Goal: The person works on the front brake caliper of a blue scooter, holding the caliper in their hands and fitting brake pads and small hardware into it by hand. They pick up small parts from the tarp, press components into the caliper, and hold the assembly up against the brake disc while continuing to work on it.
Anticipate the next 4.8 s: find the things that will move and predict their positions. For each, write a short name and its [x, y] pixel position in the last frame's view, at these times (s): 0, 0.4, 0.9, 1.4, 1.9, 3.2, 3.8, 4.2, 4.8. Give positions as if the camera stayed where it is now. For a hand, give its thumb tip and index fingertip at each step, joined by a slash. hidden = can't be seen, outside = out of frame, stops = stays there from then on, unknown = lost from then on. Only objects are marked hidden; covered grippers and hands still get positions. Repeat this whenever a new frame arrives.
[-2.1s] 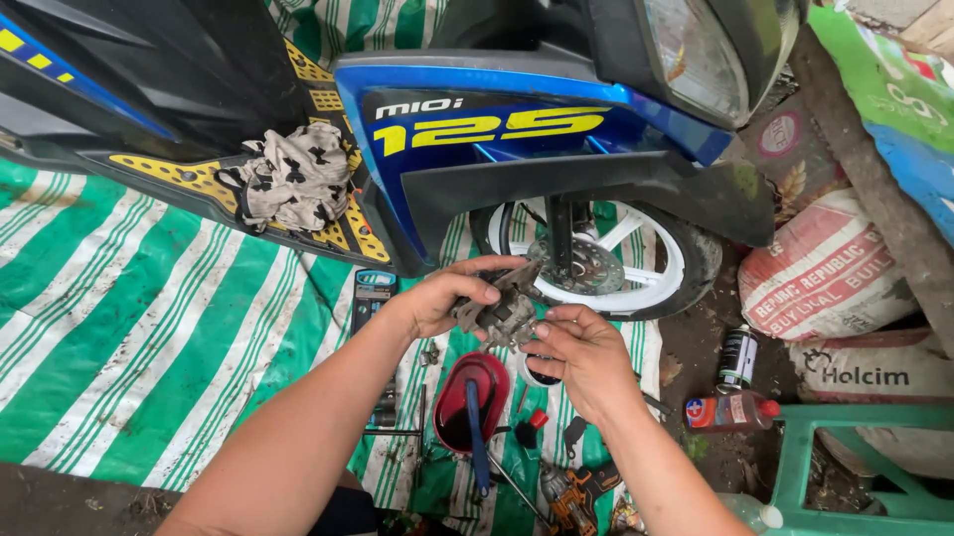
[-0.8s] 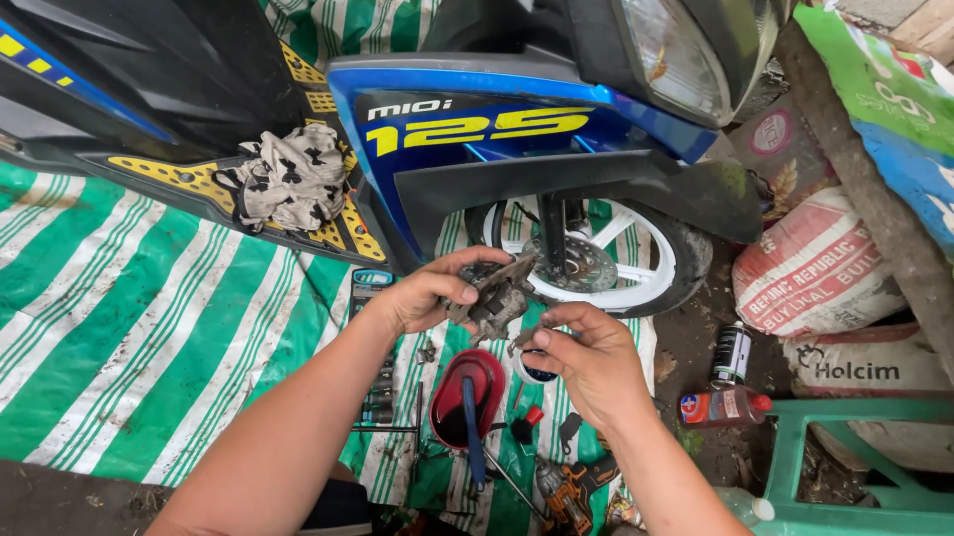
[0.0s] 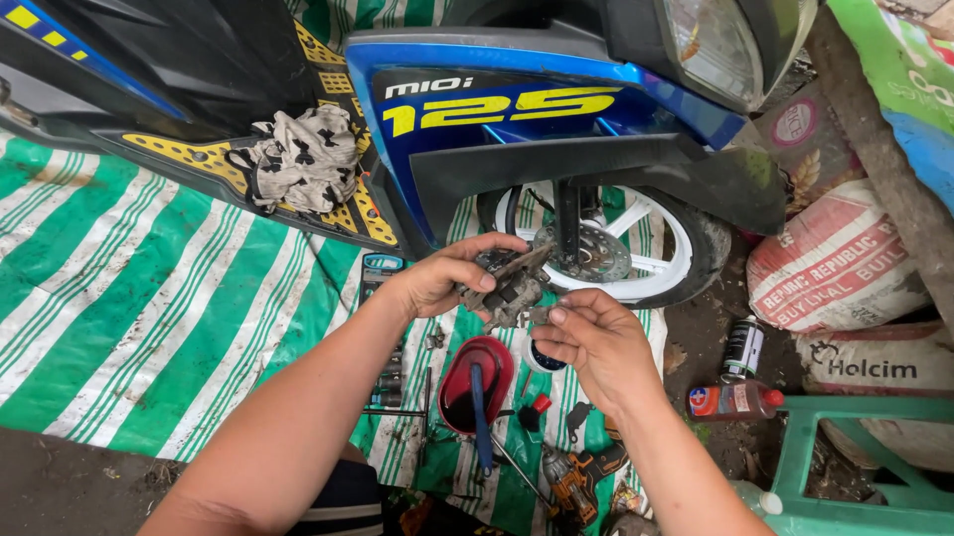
small metal spring clip: [540, 314] [537, 315] [542, 317] [529, 327] [564, 316] [524, 300] [510, 309] stops
left hand: [488, 290]/[527, 251] [489, 291]/[527, 253] [489, 296]/[528, 255] [489, 303]/[527, 260] [500, 308]/[537, 260] [509, 301]/[532, 261] stops
right hand: [556, 313]/[558, 306] [553, 314]/[558, 308] [545, 319]/[554, 317] [533, 338]/[530, 319] [564, 310]/[566, 297] [541, 289]/[543, 292] [529, 299]/[558, 275] [527, 298]/[554, 284] [539, 303]/[539, 289]

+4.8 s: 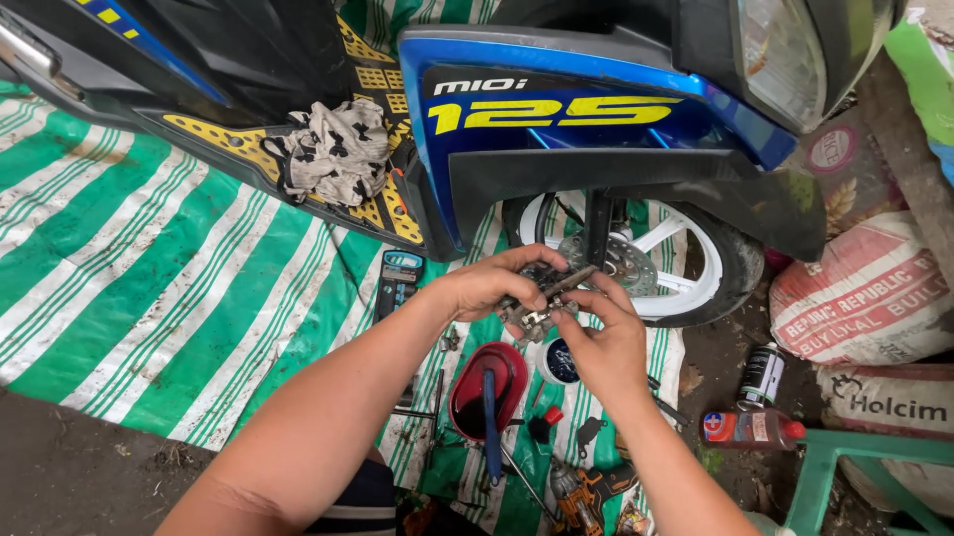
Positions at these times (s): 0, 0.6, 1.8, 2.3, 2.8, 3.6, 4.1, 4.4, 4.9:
grey metal brake caliper: [537, 296] [535, 302] [534, 305] [540, 310] [543, 313] [545, 294] [511, 284] [512, 292] [514, 301]
left hand: [540, 306]/[565, 270] [542, 313]/[566, 278] [537, 315]/[566, 286] [545, 327]/[572, 292] [547, 330]/[574, 295] [510, 305]/[534, 237] [490, 298]/[487, 251] [476, 317]/[494, 260] [478, 324]/[496, 271]
right hand: [567, 313]/[568, 299] [563, 321]/[565, 308] [554, 324]/[588, 306] [535, 319]/[541, 306] [531, 324]/[537, 311] [547, 309]/[559, 310] [507, 305]/[524, 307] [513, 311]/[514, 303] [507, 310]/[518, 302]

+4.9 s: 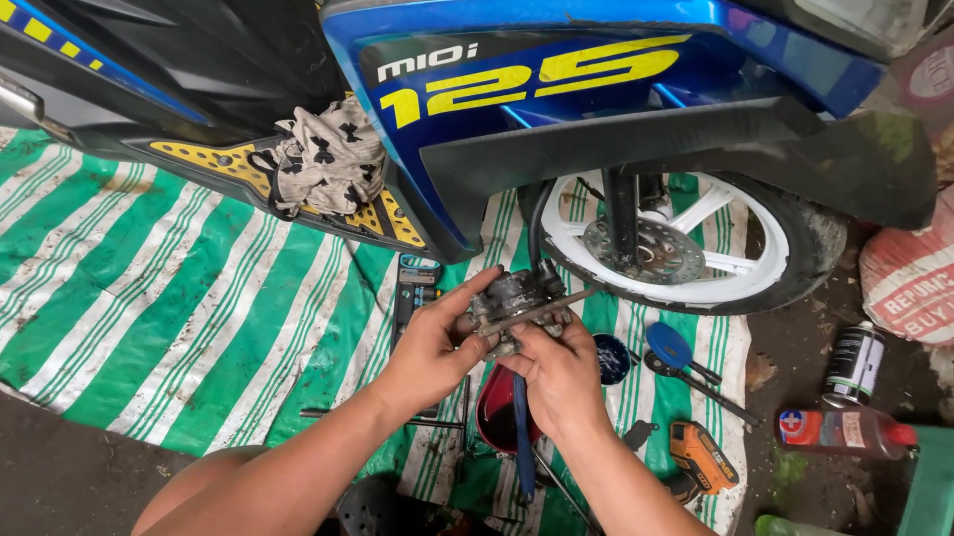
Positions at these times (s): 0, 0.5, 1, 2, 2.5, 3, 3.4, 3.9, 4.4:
grey metal brake caliper: [519, 310] [521, 310] [523, 314] [521, 303] [519, 275] [517, 262] [512, 269] [509, 279] [521, 297]
left hand: [476, 340]/[493, 277] [490, 329]/[503, 271] [501, 332]/[510, 276] [499, 324]/[505, 266] [489, 285]/[494, 236] [489, 278]/[494, 224] [488, 280]/[492, 231] [492, 290]/[493, 241] [491, 322]/[508, 255]
right hand: [512, 321]/[527, 309] [519, 320]/[533, 313] [518, 319]/[533, 310] [523, 312]/[531, 309] [519, 320]/[513, 298] [526, 303]/[509, 283] [521, 308]/[504, 292] [515, 321]/[503, 322] [531, 304]/[528, 315]

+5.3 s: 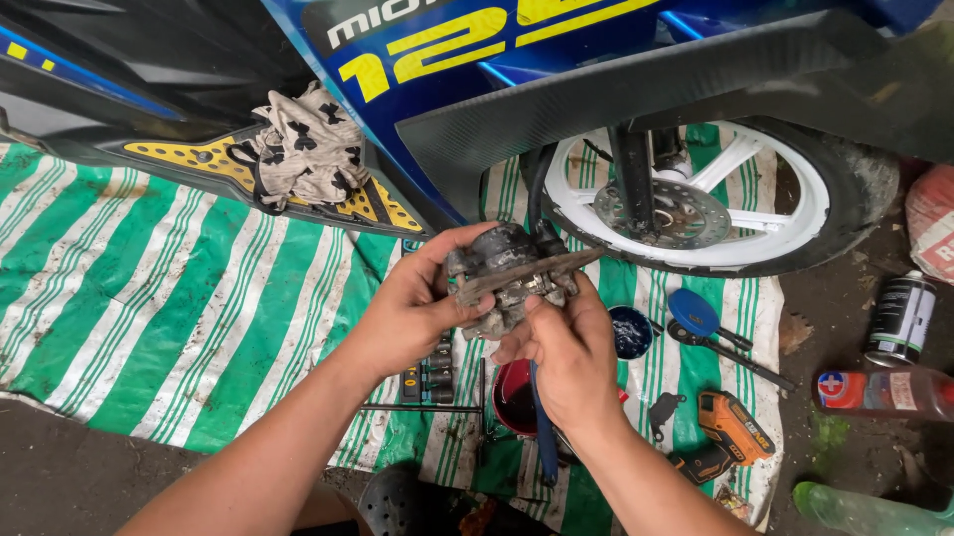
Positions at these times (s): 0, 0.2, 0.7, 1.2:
left hand: [492, 304]/[498, 236] [497, 311]/[506, 243] [486, 301]/[493, 231] [472, 295]/[484, 220]
right hand: [530, 300]/[528, 283] [535, 290]/[535, 282] [515, 328]/[531, 282] [526, 327]/[518, 262]

